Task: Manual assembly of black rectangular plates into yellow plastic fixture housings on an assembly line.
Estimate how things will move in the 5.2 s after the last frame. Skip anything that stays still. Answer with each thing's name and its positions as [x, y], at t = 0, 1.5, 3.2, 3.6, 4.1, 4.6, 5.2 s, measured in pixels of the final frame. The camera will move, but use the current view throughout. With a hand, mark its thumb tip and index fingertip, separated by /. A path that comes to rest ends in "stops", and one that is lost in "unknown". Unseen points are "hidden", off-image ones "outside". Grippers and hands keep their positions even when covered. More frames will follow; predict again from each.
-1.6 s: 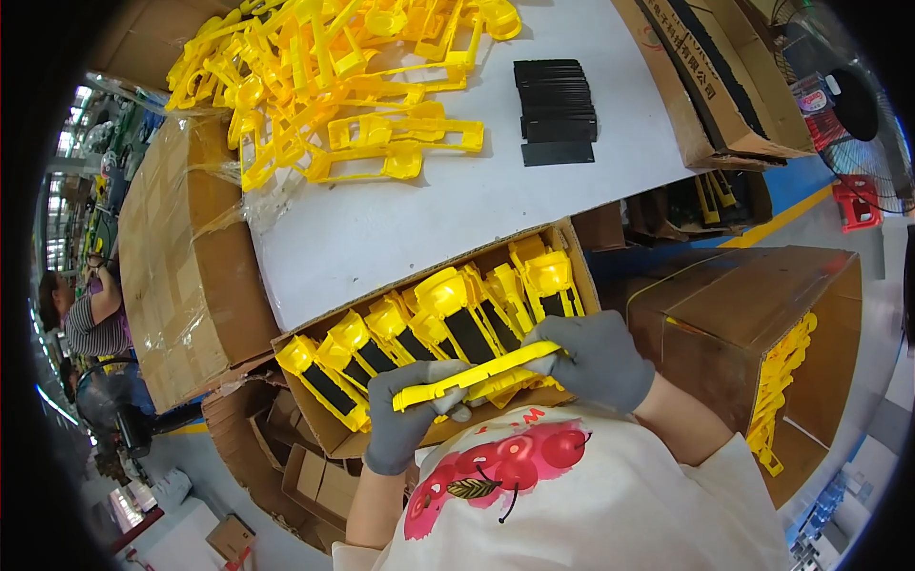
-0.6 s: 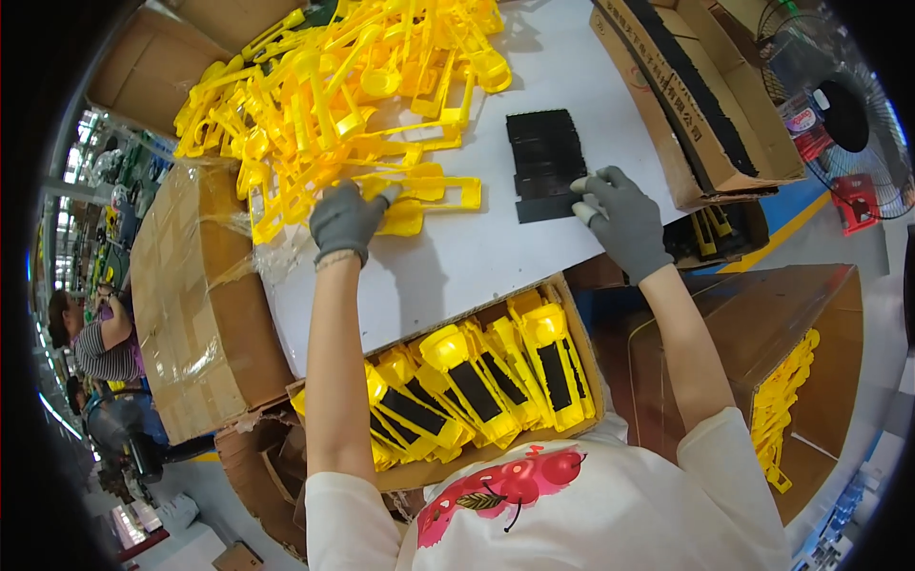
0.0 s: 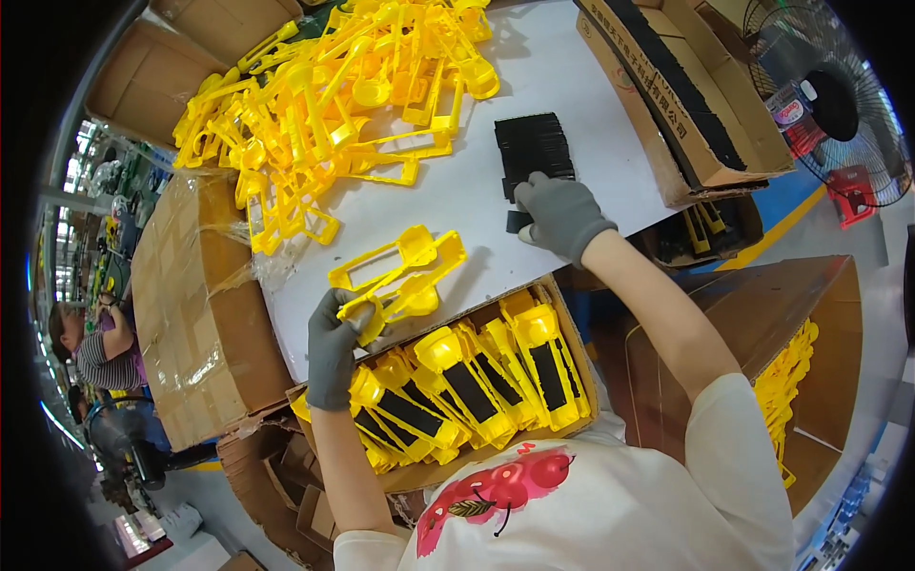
yellow plastic housing: [386, 261] [467, 337] [486, 392] stops
yellow plastic housing: [415, 290] [392, 317] [392, 317] [389, 311] [389, 312] [446, 360] [463, 350]
black rectangular plate: [532, 220] [489, 357] [494, 399] stops
black rectangular plate: hidden hidden [546, 200] [544, 205] [572, 200] [485, 339] [487, 344]
left hand: [368, 305]/[365, 303] [436, 374]/[434, 348] [424, 324]/[417, 278] [409, 294]/[426, 260] [368, 338]/[361, 322] [421, 363]/[432, 341] [434, 361]/[444, 339]
right hand: [529, 228]/[530, 203] [514, 352]/[528, 334] [572, 279]/[576, 262] [556, 210]/[559, 184] [579, 228]/[586, 219] [516, 330]/[522, 319] [513, 335]/[526, 324]

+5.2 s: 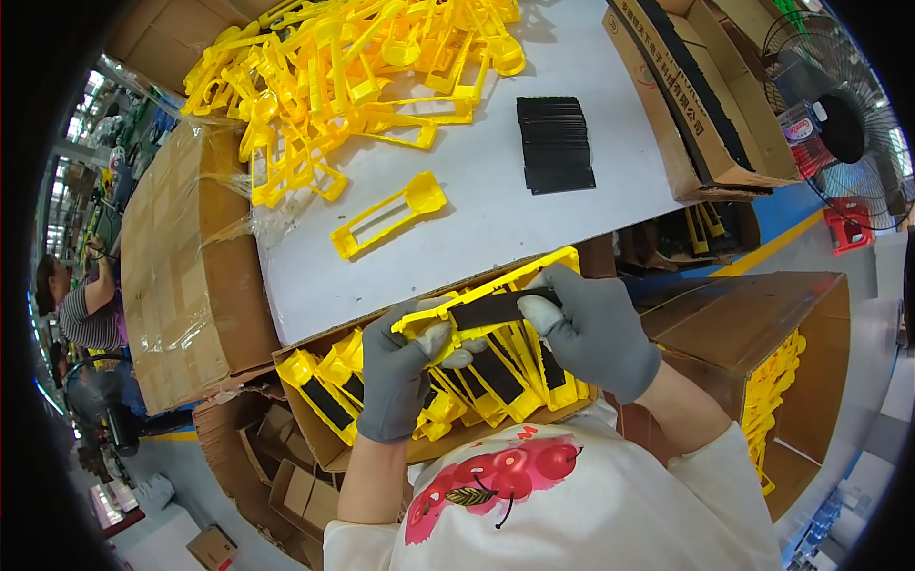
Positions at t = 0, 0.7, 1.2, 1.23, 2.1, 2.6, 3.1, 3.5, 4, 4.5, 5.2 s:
yellow plastic housing: [486, 303] [499, 363] [559, 353] [557, 349] [536, 360] [535, 353] [535, 343] [535, 343] [535, 343] hidden hidden
yellow plastic housing: [389, 216] [389, 216] [389, 216] [389, 216] [389, 216] [389, 216] [391, 221] [377, 224] [400, 279] [464, 310] [470, 317]
black rectangular plate: [499, 308] [541, 352] [563, 374] [562, 370] [547, 364] [538, 361] [541, 350] [541, 350] [541, 350] hidden hidden
black rectangular plate: hidden hidden hidden hidden hidden hidden hidden [559, 192] [564, 225] [483, 314] [481, 324]
left hand: [442, 323]/[452, 302] [476, 367]/[478, 348] [545, 348]/[538, 291] [545, 346]/[537, 287] [523, 354]/[527, 338] [525, 323]/[526, 270] [413, 208]/[440, 181] [354, 211]/[365, 168] [359, 290]/[361, 284] [421, 334]/[431, 308] [443, 340]/[446, 319]
right hand: [525, 302]/[538, 293] [546, 363]/[552, 345] [572, 408]/[594, 393] [574, 405]/[597, 390] [552, 382]/[561, 362] [585, 214]/[588, 200] [577, 195]/[578, 168] [555, 196]/[552, 178] [588, 232]/[598, 219] [521, 308]/[508, 289] [498, 323]/[512, 297]

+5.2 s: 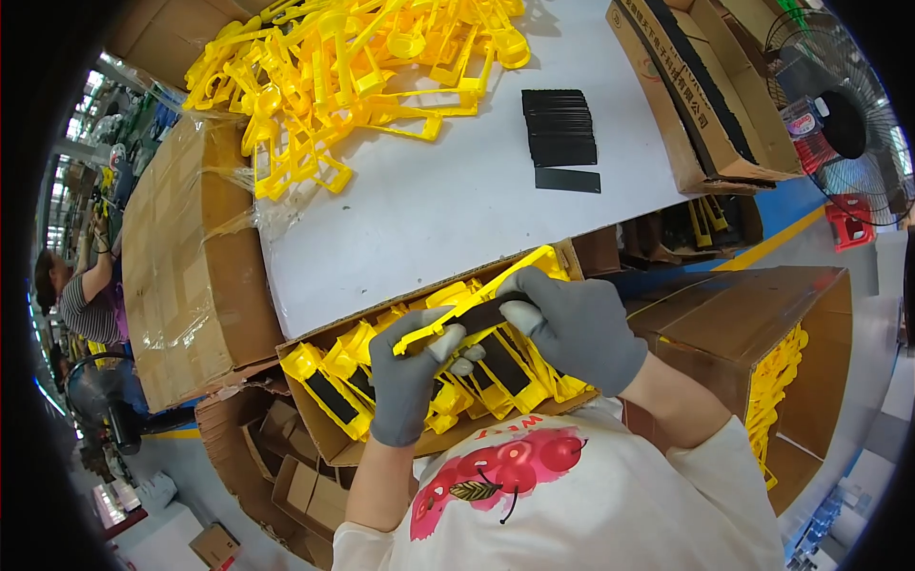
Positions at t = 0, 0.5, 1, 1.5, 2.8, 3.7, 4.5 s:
yellow plastic housing: [478, 307] [455, 371] [401, 385] [411, 365] hidden hidden hidden
yellow plastic housing: hidden hidden hidden hidden [378, 241] [476, 280] [489, 325]
black rectangular plate: [489, 314] [445, 355] [408, 388] [416, 370] hidden hidden hidden
black rectangular plate: [568, 180] [568, 180] [568, 180] [568, 180] [554, 179] [508, 279] [502, 325]
left hand: [449, 331]/[453, 310] [434, 377]/[433, 363] [374, 384]/[358, 358] [433, 120]/[425, 84] [376, 278]/[359, 252] [440, 308]/[450, 292] [467, 340]/[469, 321]
right hand: [505, 312]/[519, 286] [499, 372]/[513, 353] [499, 372]/[505, 329] [523, 308]/[529, 282] [546, 187]/[551, 167] [532, 273]/[530, 263] [539, 312]/[544, 281]

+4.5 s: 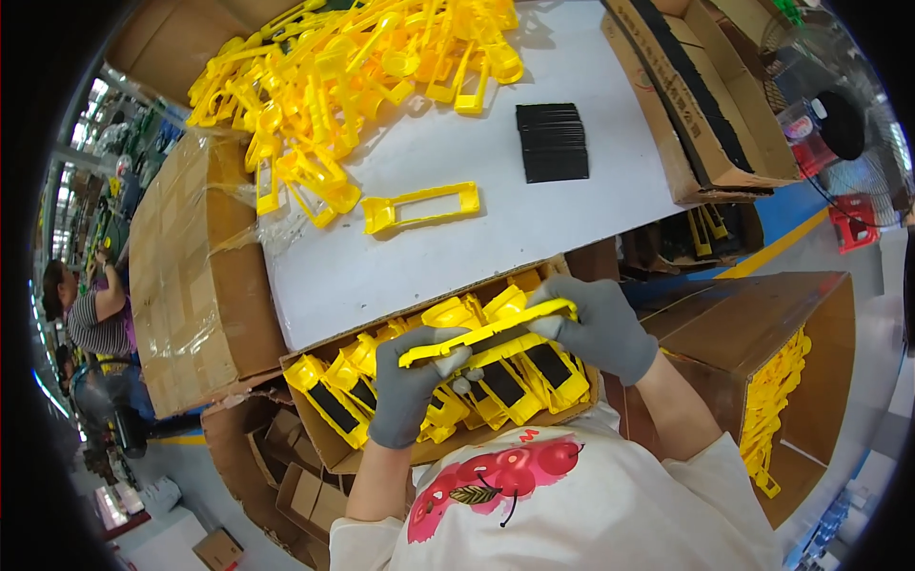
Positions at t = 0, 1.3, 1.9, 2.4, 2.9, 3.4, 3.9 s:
yellow plastic housing: [488, 337] [388, 390] hidden hidden hidden hidden hidden
yellow plastic housing: [422, 208] [433, 211] [401, 239] [422, 265] [471, 291] [491, 306] [467, 369]
black rectangular plate: hidden [557, 188] [555, 220] [558, 216] [486, 298] [505, 305] [476, 372]
left hand: [463, 352]/[466, 334] [390, 230]/[385, 217] [374, 277]/[372, 250] [390, 300]/[396, 279] [434, 322]/[441, 298] [473, 333]/[473, 313] [427, 389]/[426, 370]
right hand: [535, 326]/[540, 295] [555, 186]/[557, 164] [551, 211]/[574, 182] [577, 218]/[581, 204] [507, 294]/[514, 277] [521, 305]/[549, 259] [511, 367]/[513, 335]

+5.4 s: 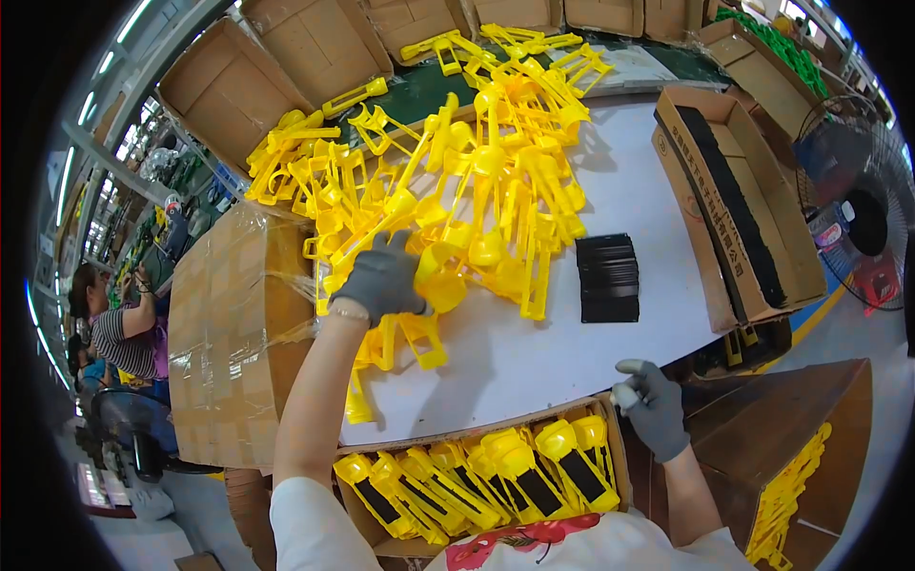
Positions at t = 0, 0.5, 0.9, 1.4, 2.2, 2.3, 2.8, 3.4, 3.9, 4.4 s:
bunch of yellow plastic housings: [422, 243] [417, 288] [367, 320] stops
yellow plastic housing: hidden hidden hidden hidden [512, 298] [516, 304] [507, 396] [528, 428] [537, 441] [538, 465]
black rectangular plate: hidden hidden hidden hidden [600, 308] [607, 308] [596, 396] [552, 431] [549, 441] [545, 467]
left hand: [424, 312]/[414, 263] [450, 280]/[436, 248] [516, 289]/[503, 231] [452, 348]/[445, 296] [504, 332]/[487, 325] [495, 331]/[477, 323] [474, 421]/[478, 397] [493, 448]/[502, 430] [513, 457]/[519, 438] [521, 479]/[524, 462]
right hand: [614, 392]/[621, 369] [642, 365]/[645, 346] [630, 375]/[635, 358] [639, 339]/[643, 323] [606, 318]/[609, 299] [605, 316]/[606, 299] [598, 396]/[605, 379] [574, 429]/[571, 417] [564, 438]/[574, 427] [578, 453]/[581, 435]

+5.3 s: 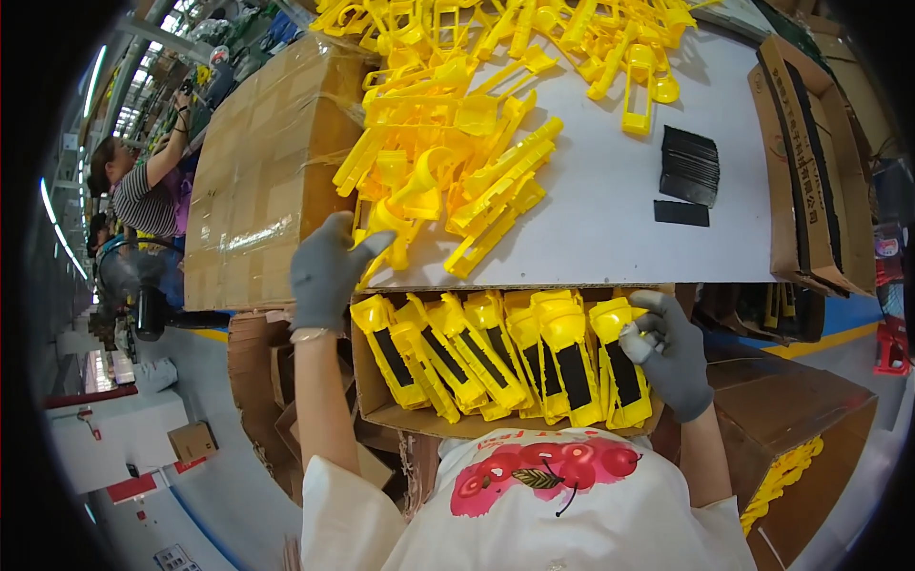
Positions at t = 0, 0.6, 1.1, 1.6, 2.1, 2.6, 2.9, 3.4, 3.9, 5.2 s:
yellow plastic housing: [370, 254] [297, 258] [524, 257] [594, 299] [582, 317] [553, 377] [518, 395] [370, 358] [379, 355] hidden
black rectangular plate: [681, 213] [670, 212] [680, 215] [619, 311] [595, 328] [494, 348] [442, 356] [373, 365] [380, 359] hidden
left hand: [385, 251]/[348, 229] [271, 276]/[266, 245] [447, 287]/[449, 257] [540, 318]/[548, 297] [551, 334]/[554, 313] [531, 379]/[533, 363] [486, 401]/[489, 379] [347, 337]/[334, 311] [407, 176]/[399, 175] [439, 248]/[447, 218]
right hand: [625, 340]/[637, 299] [669, 220]/[668, 197] [687, 233]/[700, 219] [631, 313]/[637, 296] [603, 331]/[621, 315] [601, 378]/[605, 368] [556, 395]/[566, 371] [600, 358]/[609, 307] [695, 217]/[698, 202] [646, 293]/[648, 282]

